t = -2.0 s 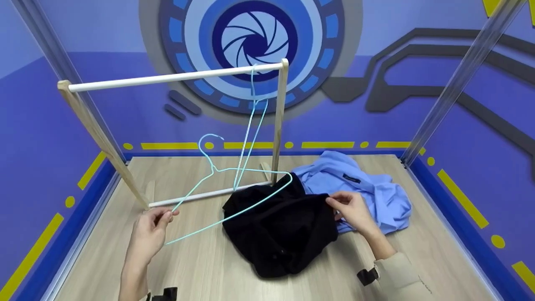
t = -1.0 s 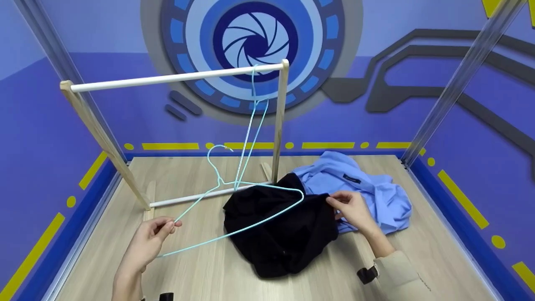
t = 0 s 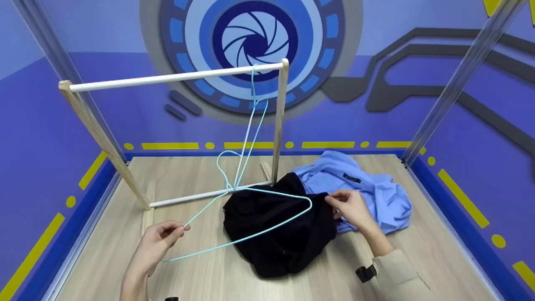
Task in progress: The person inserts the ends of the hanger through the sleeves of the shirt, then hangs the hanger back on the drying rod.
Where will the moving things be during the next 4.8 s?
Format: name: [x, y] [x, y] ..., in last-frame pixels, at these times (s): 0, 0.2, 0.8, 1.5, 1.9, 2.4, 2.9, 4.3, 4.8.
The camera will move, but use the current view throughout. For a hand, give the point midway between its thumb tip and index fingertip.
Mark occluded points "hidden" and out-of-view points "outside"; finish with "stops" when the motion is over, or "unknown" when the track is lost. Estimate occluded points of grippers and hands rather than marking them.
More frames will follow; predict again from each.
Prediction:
light blue wire hanger: [237, 210] [239, 210] [246, 212] [252, 216] [255, 218] [258, 218] [260, 218] [272, 221] [279, 220]
left hand: [191, 230] [194, 231] [202, 233] [210, 240] [213, 246] [218, 244] [222, 243] [234, 242] [238, 241]
right hand: [328, 202] [328, 201] [327, 203] [330, 203] [331, 204] [332, 205] [331, 206] [320, 207] [315, 204]

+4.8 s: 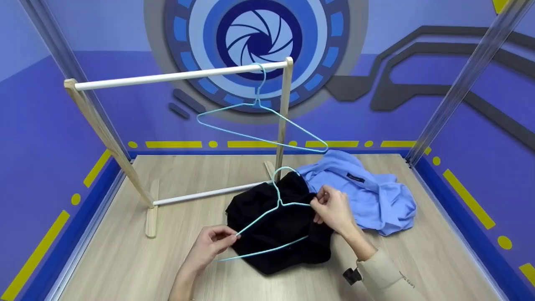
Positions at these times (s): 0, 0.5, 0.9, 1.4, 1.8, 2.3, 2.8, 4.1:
light blue wire hanger: [282, 219] [288, 217] [290, 215] [293, 214] [294, 213] [295, 212] stops
left hand: [241, 240] [246, 240] [249, 237] [254, 234] [256, 233] [256, 232] [255, 229] [251, 219]
right hand: [319, 204] [315, 205] [309, 205] [306, 205] [306, 203] [303, 200] [305, 202] [309, 200]

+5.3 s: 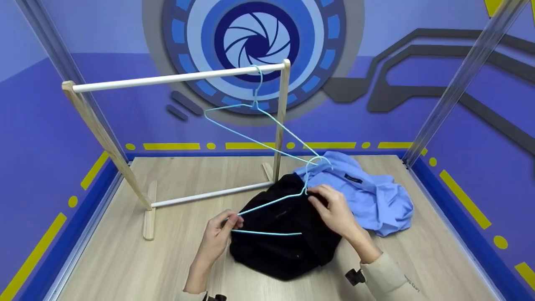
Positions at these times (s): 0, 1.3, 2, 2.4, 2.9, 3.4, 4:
left hand: [243, 222] [237, 213] [263, 239] [264, 240] [258, 233] [254, 226] [251, 220]

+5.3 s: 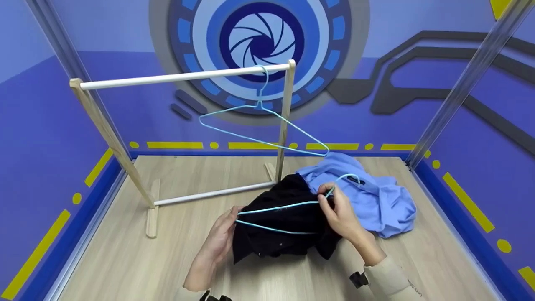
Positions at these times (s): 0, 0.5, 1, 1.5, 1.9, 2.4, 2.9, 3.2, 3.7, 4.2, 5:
light blue wire hanger: [313, 211] [314, 209] [313, 208] [311, 207] [308, 209] [304, 211] [302, 214] stops
black shirt: [286, 222] [283, 220] [281, 218] [279, 218] [282, 218] [288, 222] [290, 225] [292, 226] stops
left hand: [247, 212] [247, 207] [244, 207] [242, 205] [248, 205] [264, 208] [275, 210] [281, 211] [289, 215] [277, 217] [273, 220]
right hand: [322, 197] [321, 196] [319, 197] [317, 197] [311, 202] [307, 204] [305, 207] [304, 208] [303, 210] [304, 210] [308, 208]

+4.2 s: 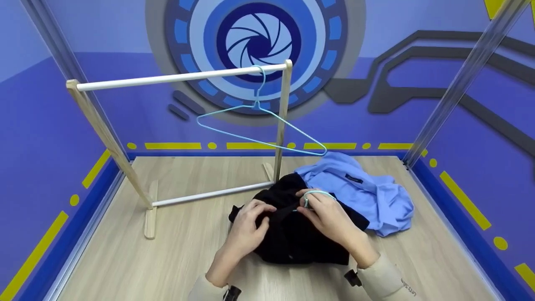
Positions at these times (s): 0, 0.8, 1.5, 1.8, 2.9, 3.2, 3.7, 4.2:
light blue wire hanger: [301, 214] [301, 215] [290, 212] [285, 207] [289, 210] [290, 210] [282, 205] [270, 197]
black shirt: [293, 227] [292, 229] [291, 229] [288, 227] [290, 228] [289, 228] [283, 227] [274, 221]
left hand: [275, 217] [272, 220] [260, 214] [254, 210] [250, 218] [248, 219] [239, 214] [227, 211]
right hand: [303, 210] [306, 208] [331, 200] [332, 202] [331, 208] [331, 207] [332, 203] [333, 199]

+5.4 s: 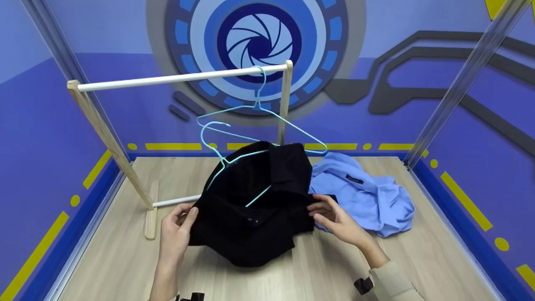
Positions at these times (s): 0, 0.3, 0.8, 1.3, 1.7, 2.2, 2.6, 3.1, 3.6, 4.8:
light blue wire hanger: [237, 179] [229, 178] [216, 172] [215, 172] [213, 169] [205, 165] [199, 158] [195, 150] [198, 140] [206, 129]
black shirt: [254, 208] [249, 208] [241, 204] [239, 206] [236, 205] [232, 200] [229, 193] [222, 188] [222, 182] [224, 176]
left hand: [201, 211] [196, 211] [186, 211] [188, 212] [188, 211] [183, 207] [179, 203] [172, 198] [173, 189] [178, 170]
right hand: [317, 209] [317, 209] [318, 213] [323, 217] [325, 217] [330, 224] stops

